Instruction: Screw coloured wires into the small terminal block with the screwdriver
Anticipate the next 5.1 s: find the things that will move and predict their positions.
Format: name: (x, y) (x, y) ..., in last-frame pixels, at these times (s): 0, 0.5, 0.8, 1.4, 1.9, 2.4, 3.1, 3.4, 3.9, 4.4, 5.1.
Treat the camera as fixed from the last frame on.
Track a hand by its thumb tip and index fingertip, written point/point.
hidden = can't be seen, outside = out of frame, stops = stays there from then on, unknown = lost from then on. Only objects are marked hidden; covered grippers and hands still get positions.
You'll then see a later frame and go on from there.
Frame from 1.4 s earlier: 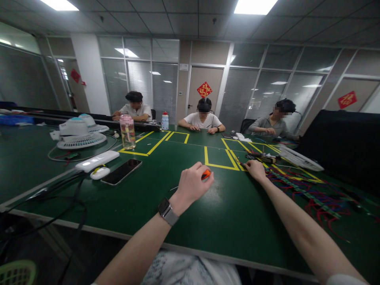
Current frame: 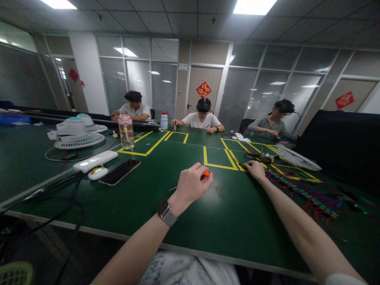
orange and black screwdriver: (203, 176) (203, 176) (204, 175) (203, 176) (201, 173) (209, 170) (210, 174) stops
small terminal block with wires: (244, 166) (243, 166) (241, 165) (241, 167) (218, 169) (208, 195) (206, 198) stops
left hand: (211, 174)/(208, 175) (211, 174)/(209, 176) (211, 174)/(209, 176) (211, 175)/(209, 176) (209, 170)/(208, 173) (212, 147)/(214, 155) (212, 153)/(214, 161) (213, 154)/(214, 162) (215, 156)/(216, 164) (215, 156)/(216, 164) (211, 155)/(213, 164)
right hand: (245, 164)/(245, 166) (244, 164)/(245, 167) (243, 164)/(244, 167) (245, 166)/(245, 169) (224, 172)/(223, 174) (214, 197)/(212, 197) (211, 200)/(209, 199) unknown

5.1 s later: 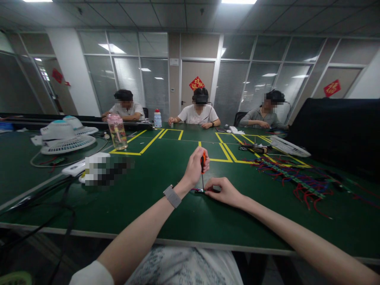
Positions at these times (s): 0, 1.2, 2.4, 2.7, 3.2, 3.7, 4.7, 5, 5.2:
orange and black screwdriver: (202, 169) (210, 165) (204, 169) (204, 169) (208, 168) (208, 167) (204, 167) stops
left hand: (203, 149)/(206, 157) (217, 158)/(223, 154) (210, 162)/(211, 150) (210, 162)/(212, 151) (218, 168)/(221, 154) (220, 163)/(221, 155) (207, 152)/(213, 147) (212, 156)/(214, 153) (209, 154)/(213, 150)

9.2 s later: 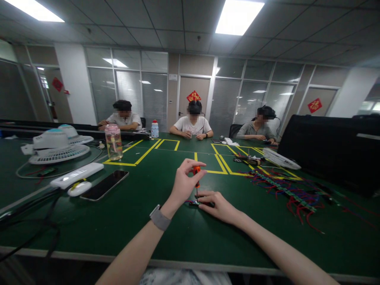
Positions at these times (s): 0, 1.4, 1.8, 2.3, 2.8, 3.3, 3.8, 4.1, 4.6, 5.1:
left hand: (206, 171)/(206, 165) (197, 165)/(204, 157) (205, 170)/(206, 164) (203, 169)/(206, 162) (204, 169)/(207, 164) (205, 169)/(207, 163) (202, 167)/(206, 162) (200, 166)/(205, 159) (199, 166)/(206, 159) (201, 167)/(206, 162)

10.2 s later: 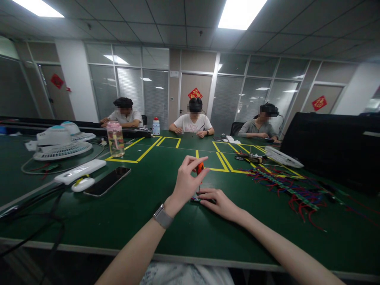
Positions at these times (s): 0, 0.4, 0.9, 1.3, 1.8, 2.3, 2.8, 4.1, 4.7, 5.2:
left hand: (208, 168)/(208, 158) (206, 167)/(208, 160) (206, 167)/(208, 159) (205, 167)/(207, 160) (201, 163)/(207, 158) (200, 162)/(206, 155) (201, 162)/(205, 156) (202, 163)/(208, 157) (206, 167)/(208, 158) (207, 168)/(209, 162)

